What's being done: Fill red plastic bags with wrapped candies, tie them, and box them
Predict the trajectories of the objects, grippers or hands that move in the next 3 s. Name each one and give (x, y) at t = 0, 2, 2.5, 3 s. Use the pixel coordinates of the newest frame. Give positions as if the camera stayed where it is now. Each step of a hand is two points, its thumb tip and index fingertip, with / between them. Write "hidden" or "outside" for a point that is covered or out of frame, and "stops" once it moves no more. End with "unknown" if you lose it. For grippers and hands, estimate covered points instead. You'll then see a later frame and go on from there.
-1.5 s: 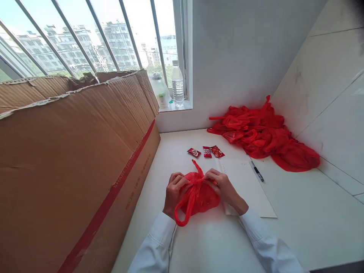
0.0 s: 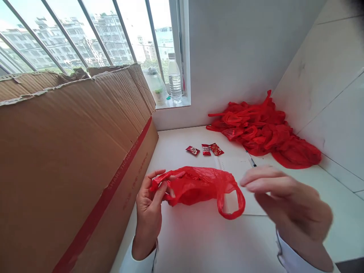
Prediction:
red plastic bag: (196, 187) (199, 213) (194, 208) (202, 208)
left hand: (168, 182)/(165, 174) (178, 223)/(172, 190) (179, 215)/(176, 186) (178, 217)/(171, 184)
right hand: (253, 191)/(245, 185) (220, 209)/(210, 216) (204, 190)/(196, 189) (212, 159)/(205, 162)

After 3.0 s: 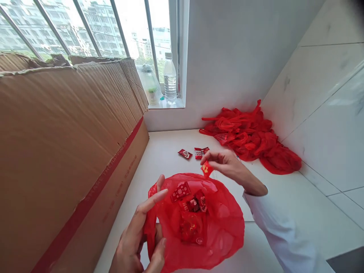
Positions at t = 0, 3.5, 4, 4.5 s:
red plastic bag: (198, 221) (193, 225) (195, 222) (194, 234)
small orange-red candy: (206, 169) (190, 162) stops
left hand: (171, 233)/(164, 193) (166, 231)/(168, 199) (171, 226)/(167, 191) (163, 224)/(161, 193)

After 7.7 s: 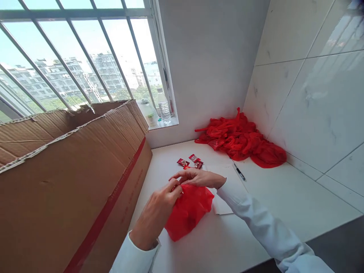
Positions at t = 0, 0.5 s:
red plastic bag: (188, 210) (192, 217)
right hand: (181, 186)/(170, 184) (184, 202)/(175, 200)

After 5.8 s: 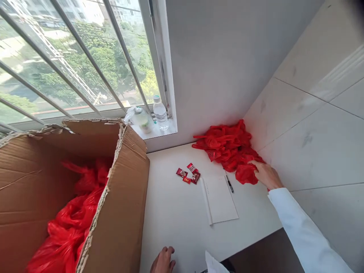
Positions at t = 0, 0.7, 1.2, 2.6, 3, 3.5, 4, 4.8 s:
red plastic bag: (247, 174) (189, 213) (191, 214) (190, 220) (189, 218) (190, 219) (188, 228) (183, 213)
left hand: (169, 261)/(175, 254) (184, 222)/(186, 209) (179, 214)/(181, 215) (176, 217)/(175, 214) (187, 218)/(191, 217) (166, 224)/(163, 211) (171, 230)/(169, 223) (172, 224)/(173, 223)
right hand: (256, 170)/(248, 163) (199, 215)/(193, 203) (206, 204)/(206, 208) (200, 209)/(199, 207) (191, 216)/(190, 214) (206, 204)/(205, 199) (196, 215)/(191, 216) (188, 218)/(187, 212)

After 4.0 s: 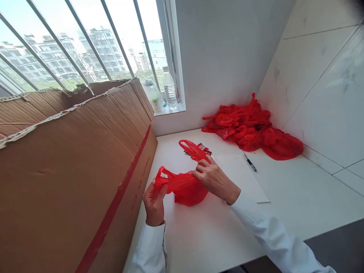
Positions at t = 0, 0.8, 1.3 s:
red plastic bag: (188, 188) (186, 183) (182, 178)
left hand: (166, 185)/(164, 180) (170, 193)/(172, 192) (171, 195)/(169, 189)
right hand: (199, 174)/(193, 177) (192, 192)/(191, 185) (194, 191)/(188, 180)

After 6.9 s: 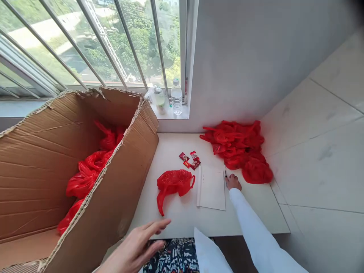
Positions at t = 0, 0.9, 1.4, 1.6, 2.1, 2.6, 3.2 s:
black and clear pen: (226, 179) (212, 188) (221, 181) (219, 181) (219, 182) stops
black pen cap: hidden (203, 191) (204, 198) (208, 202) stops
right hand: (226, 178)/(229, 177) (206, 189)/(205, 192) (217, 179)/(216, 177) (210, 177)/(212, 179) (209, 178)/(211, 181) (209, 181)/(210, 185) (209, 182)/(210, 185)

